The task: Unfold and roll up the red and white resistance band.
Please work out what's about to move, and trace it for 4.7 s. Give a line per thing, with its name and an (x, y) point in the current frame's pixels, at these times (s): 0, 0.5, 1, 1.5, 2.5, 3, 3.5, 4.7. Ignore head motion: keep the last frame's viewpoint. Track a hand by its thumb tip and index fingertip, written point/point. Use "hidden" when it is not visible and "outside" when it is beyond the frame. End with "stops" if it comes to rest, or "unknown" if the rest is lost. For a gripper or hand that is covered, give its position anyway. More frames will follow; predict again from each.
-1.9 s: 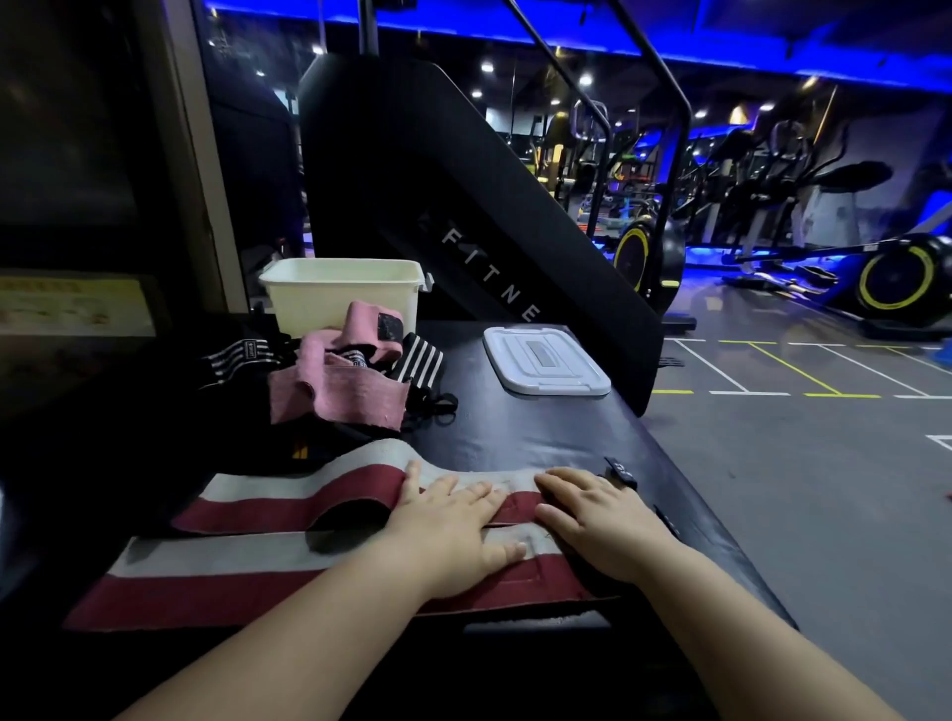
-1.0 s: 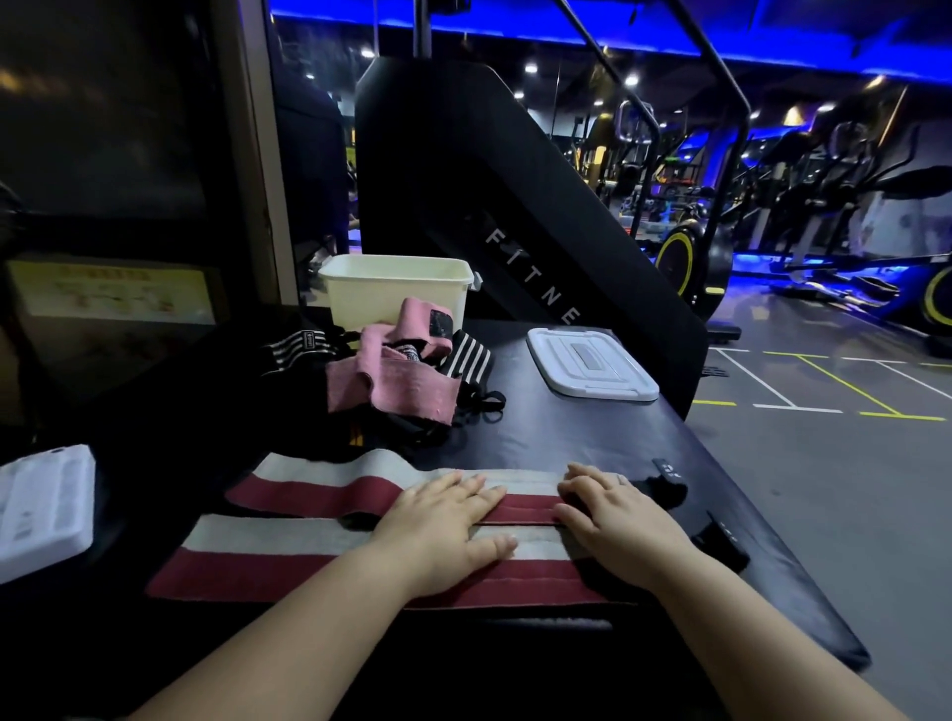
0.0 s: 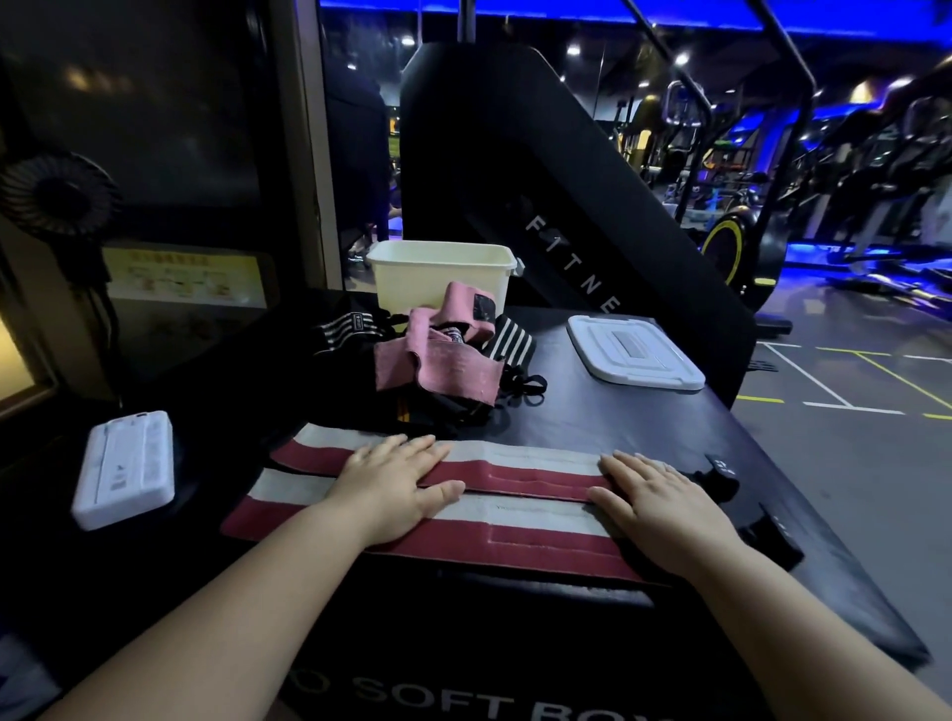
red and white band: (483, 468) (495, 465) (491, 467) (508, 433) (515, 519) (511, 525) (503, 496) (506, 490)
red and white band: (464, 529) (483, 525) stops
left hand: (462, 481)/(450, 436) (464, 438)/(457, 419) (469, 449)/(445, 435) (449, 402)/(441, 398) (470, 472)/(441, 487) (483, 489)/(439, 488) (477, 454)/(476, 430) (711, 560)/(684, 478)
right hand: (587, 487)/(596, 452) (647, 452)/(674, 413) (629, 485)/(687, 452) (645, 433)/(687, 400) (688, 537)/(719, 494) (684, 536)/(718, 490) (656, 518)/(691, 483) (739, 514)/(745, 494)

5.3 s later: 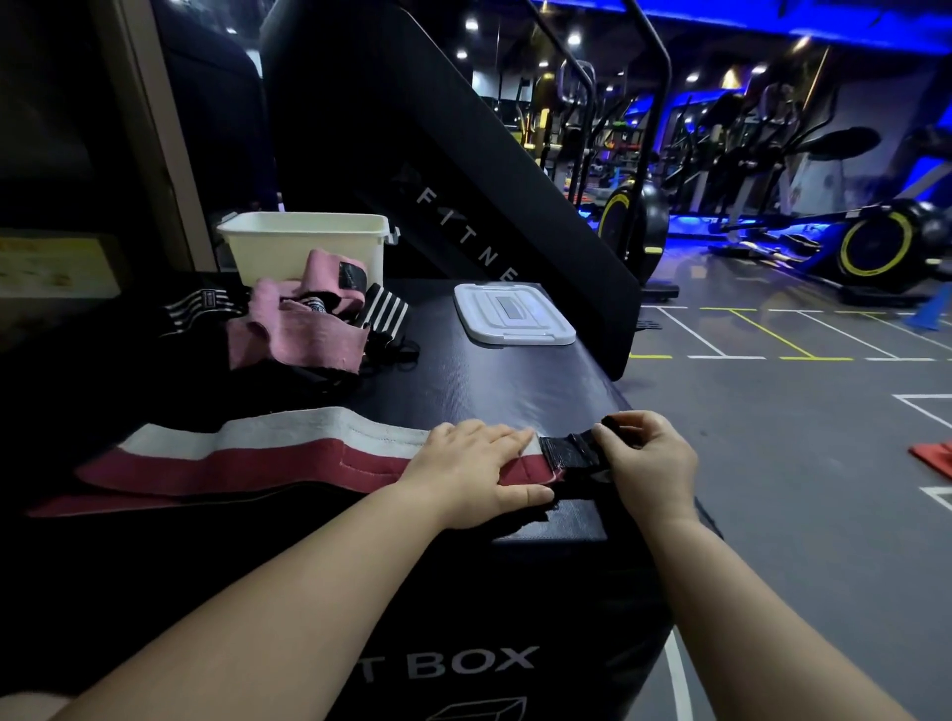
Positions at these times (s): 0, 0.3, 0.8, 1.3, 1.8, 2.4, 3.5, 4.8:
red and white band: (350, 450) (348, 451) (340, 448) (322, 458) (313, 456) (365, 467) (330, 473) (405, 483)
red and white band: (312, 491) (304, 492) (282, 493) (247, 504) (214, 502) (314, 519) hidden hidden
left hand: (550, 487)/(533, 423) (548, 489)/(533, 425) (515, 492)/(494, 420) (460, 477)/(459, 427) (450, 490)/(421, 416) (395, 497)/(369, 431) (314, 487)/(295, 430) (383, 515)/(363, 437)
right hand: (593, 426)/(604, 421) (595, 432)/(601, 417) (546, 449)/(586, 424) (537, 449)/(539, 390) (451, 436)/(465, 433) (462, 440)/(477, 431) (402, 454)/(409, 422) (469, 471)/(501, 457)

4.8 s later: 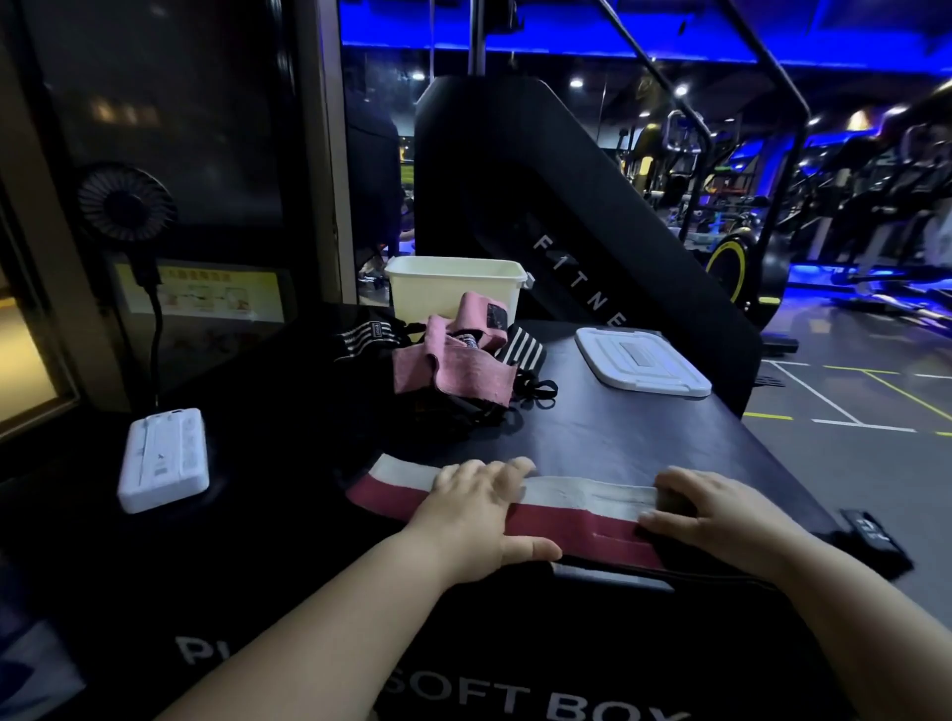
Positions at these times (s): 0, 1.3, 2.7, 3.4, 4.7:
red and white band: (573, 519) (704, 505) (650, 498) (607, 454) (630, 461)
left hand: (560, 547)/(532, 469) (651, 454)/(637, 438) (615, 427)/(602, 405) (584, 406)/(579, 392) (638, 510)/(638, 534)
right hand: (637, 516)/(667, 506) (713, 509)/(783, 535) (636, 435)/(619, 416) (594, 399)/(595, 404) (672, 547)/(689, 548)

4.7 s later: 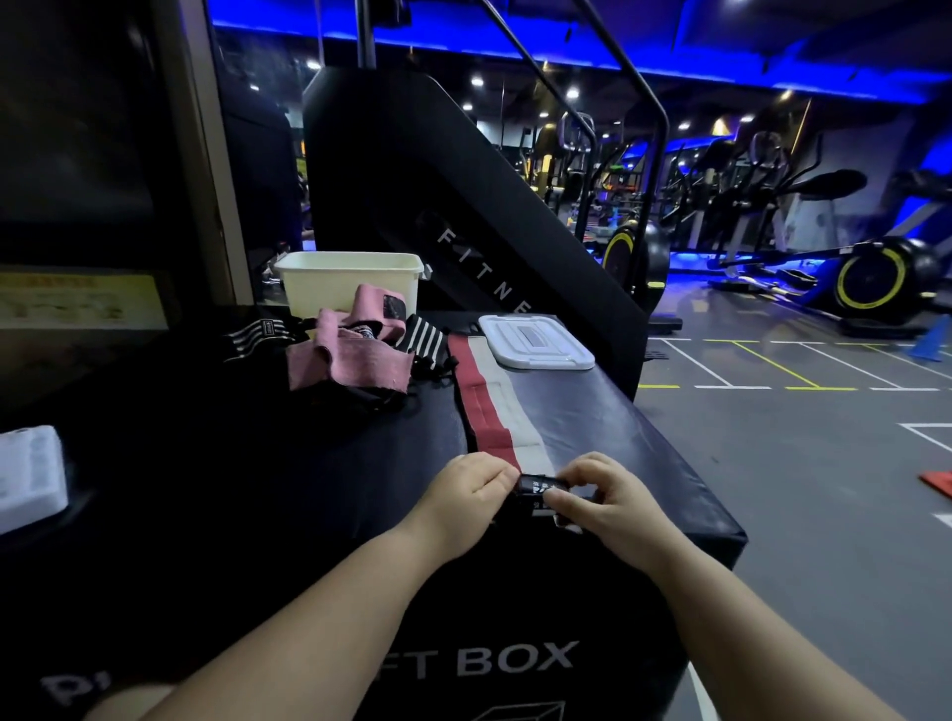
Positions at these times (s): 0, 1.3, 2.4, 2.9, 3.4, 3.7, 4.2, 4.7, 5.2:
left hand: (511, 469)/(514, 491) (529, 485)/(510, 476) (520, 472)/(498, 487) (510, 477)/(507, 466) (507, 459)/(497, 477) (502, 447)/(485, 477) (497, 472)/(503, 448) (496, 467)/(499, 448) (502, 497)/(500, 449)
right hand: (541, 497)/(553, 495) (544, 531)/(529, 495) (539, 509)/(526, 483) (528, 476)/(518, 469) (525, 500)/(513, 467) (527, 489)/(512, 452) (517, 468)/(510, 458) (514, 463)/(507, 457) (513, 455)/(507, 452)

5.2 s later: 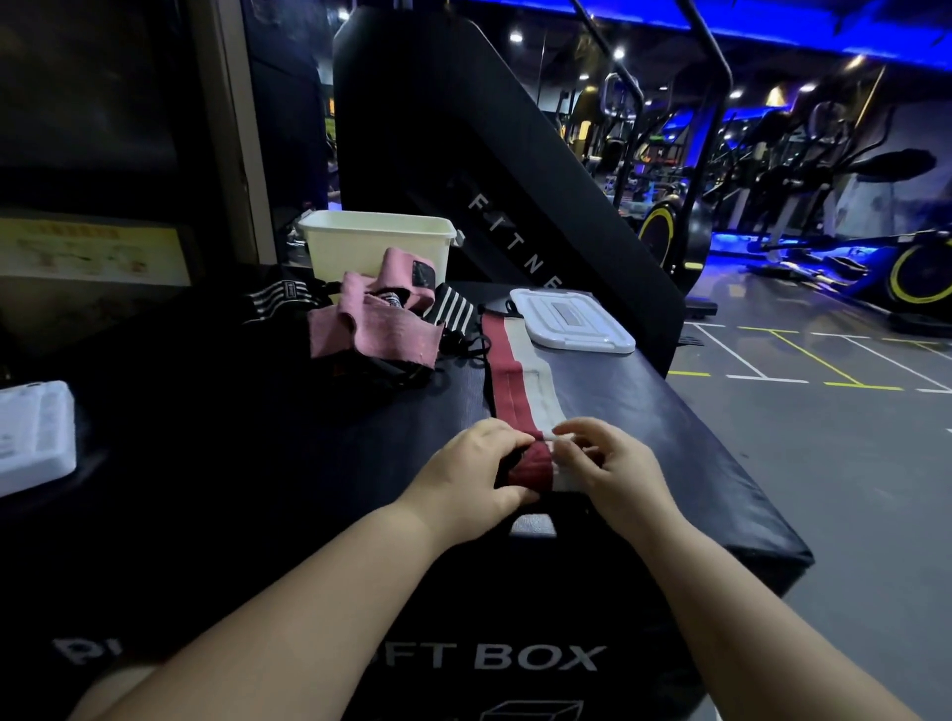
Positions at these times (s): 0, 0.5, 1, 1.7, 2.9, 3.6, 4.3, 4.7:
left hand: (538, 490)/(537, 437) (539, 477)/(531, 467) (529, 439)/(501, 474) (538, 440)/(535, 433) (536, 431)/(524, 434) stops
right hand: (553, 445)/(546, 442) (549, 454)/(552, 460) (543, 463)/(545, 455) (543, 440)/(552, 455) (520, 387)/(541, 395) (523, 368)/(538, 365) (530, 364)/(520, 362) (515, 367)/(510, 347)

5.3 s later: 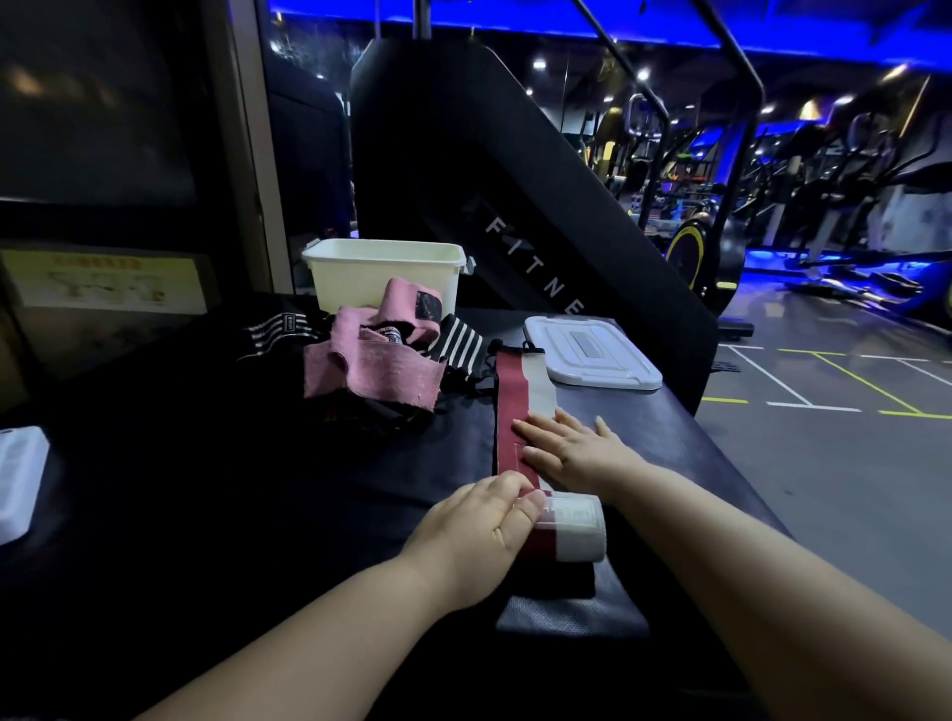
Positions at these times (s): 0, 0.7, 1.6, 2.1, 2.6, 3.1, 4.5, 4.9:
red and white band: (543, 483) (545, 475) (538, 462) (534, 454) (534, 445) (544, 455) (553, 479) (548, 478)
left hand: (538, 492)/(533, 500) (543, 482)/(542, 470) (549, 502)/(533, 485) (540, 492)/(538, 454) (545, 464)/(534, 454) (541, 461)/(527, 464) (542, 469)/(536, 456) (538, 467)/(535, 456)
right hand: (525, 455)/(513, 422) (558, 570)/(549, 500) (565, 515)/(558, 477) (557, 493)/(551, 453) (546, 503)/(556, 459) (556, 494)/(555, 477) (547, 425)/(544, 393) (548, 421)/(545, 384)

